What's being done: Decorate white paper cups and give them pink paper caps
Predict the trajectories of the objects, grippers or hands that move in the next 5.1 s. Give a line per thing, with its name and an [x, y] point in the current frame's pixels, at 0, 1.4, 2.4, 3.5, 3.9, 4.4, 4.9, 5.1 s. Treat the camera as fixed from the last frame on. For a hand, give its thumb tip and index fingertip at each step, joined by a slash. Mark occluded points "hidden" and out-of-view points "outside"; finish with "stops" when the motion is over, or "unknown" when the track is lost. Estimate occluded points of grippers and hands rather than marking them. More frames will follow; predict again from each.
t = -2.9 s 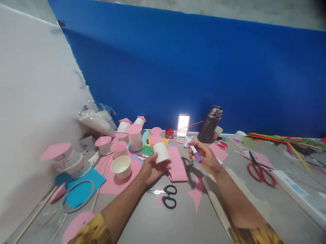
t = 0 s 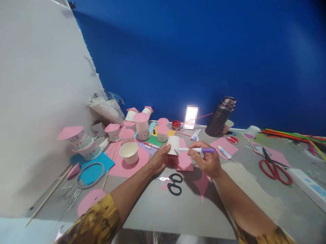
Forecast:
white marker with purple cap: [196, 150] [199, 147] stops
right hand: [190, 150]/[189, 150] [194, 145]/[193, 147] [194, 146]/[194, 147] [194, 147]/[193, 148] stops

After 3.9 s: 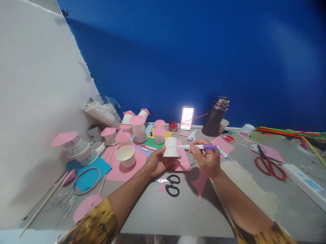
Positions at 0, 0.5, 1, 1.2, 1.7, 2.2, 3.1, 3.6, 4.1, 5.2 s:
right hand: [192, 145]/[191, 148] [191, 146]/[192, 149] [191, 147]/[191, 151] [191, 146]/[191, 149] [190, 151]/[189, 154] [191, 148]/[190, 150] stops

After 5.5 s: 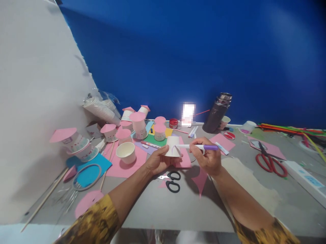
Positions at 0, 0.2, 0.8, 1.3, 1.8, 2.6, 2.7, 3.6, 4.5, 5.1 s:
small white paper cup: [173, 146] [173, 147] [173, 147] [173, 147] [173, 147] [173, 147] [172, 147] [168, 142] [172, 145] [171, 144]
left hand: [170, 146]/[177, 145] [169, 145]/[178, 146] [168, 145]/[178, 148] [168, 146]/[178, 148] [168, 145]/[179, 149] [169, 146]/[179, 146] [168, 146]/[179, 145] [165, 141]/[171, 142] [168, 143]/[176, 147] [167, 142]/[175, 144]

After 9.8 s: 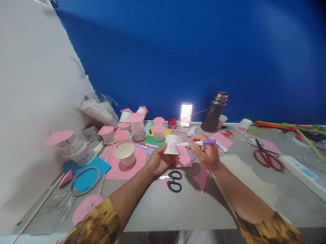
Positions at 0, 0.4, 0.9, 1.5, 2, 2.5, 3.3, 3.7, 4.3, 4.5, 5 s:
small white paper cup: [172, 144] [171, 145] [170, 144] [168, 144] [171, 144] [170, 145] [171, 149] stops
left hand: [168, 143]/[176, 147] [167, 142]/[176, 147] [165, 142]/[176, 145] [161, 139]/[173, 143] [160, 139]/[175, 144] [159, 138]/[175, 143] [165, 141]/[178, 145] [167, 143]/[178, 148] stops
right hand: [190, 142]/[190, 145] [190, 142]/[191, 146] [193, 140]/[193, 144] [192, 137]/[193, 139] [196, 138]/[197, 141] [199, 137]/[197, 140] [196, 141]/[195, 143] [193, 146]/[193, 146] stops

